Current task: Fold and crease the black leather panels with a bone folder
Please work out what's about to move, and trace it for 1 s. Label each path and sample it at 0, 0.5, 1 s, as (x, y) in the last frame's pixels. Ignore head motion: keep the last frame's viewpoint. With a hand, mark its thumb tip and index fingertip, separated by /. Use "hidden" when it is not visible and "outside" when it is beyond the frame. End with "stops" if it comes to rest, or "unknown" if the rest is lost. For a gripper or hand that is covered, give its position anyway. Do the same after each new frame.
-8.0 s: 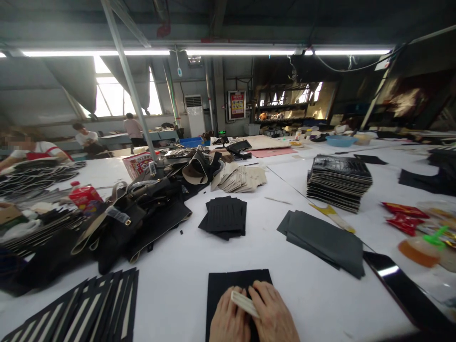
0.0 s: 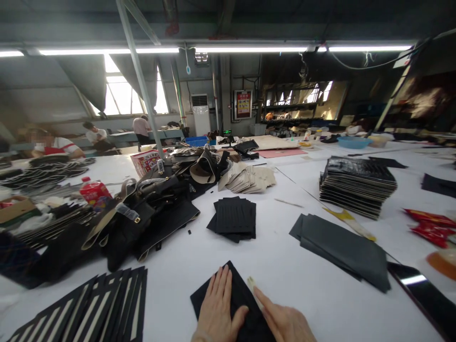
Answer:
cream bone folder: (255, 291) (230, 259) (251, 291)
right hand: (271, 313)/(254, 290) (242, 272)/(230, 258) (263, 306)/(245, 285)

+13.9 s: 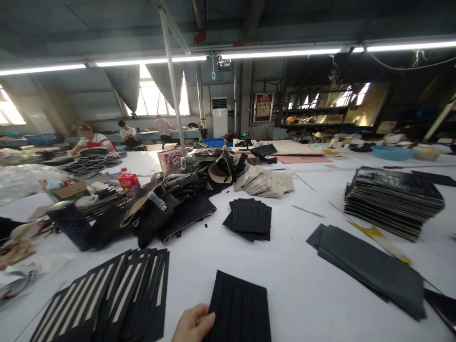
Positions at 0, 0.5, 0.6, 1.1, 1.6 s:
cream bone folder: hidden hidden hidden (322, 300) (298, 276)
black ribbed leather panel: (240, 313) (260, 306) (259, 304) (271, 330) (271, 329)
left hand: (217, 314)/(216, 324) (234, 294)/(227, 311) (233, 293)/(227, 310) (250, 315)/(243, 331) (229, 296)/(229, 278)

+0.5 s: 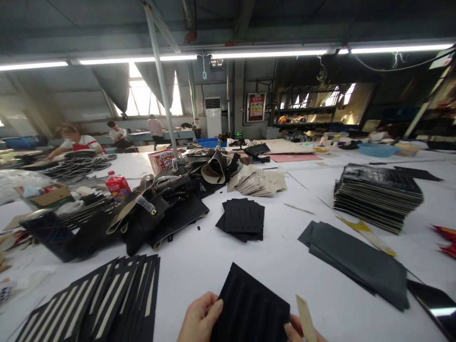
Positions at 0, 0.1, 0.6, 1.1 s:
cream bone folder: hidden hidden (312, 297) (288, 275)
black ribbed leather panel: (251, 309) (250, 307) (262, 332) (261, 332)
left hand: (224, 299)/(218, 316) (224, 297)/(219, 315) (241, 319)/(235, 335) (220, 301)/(220, 281)

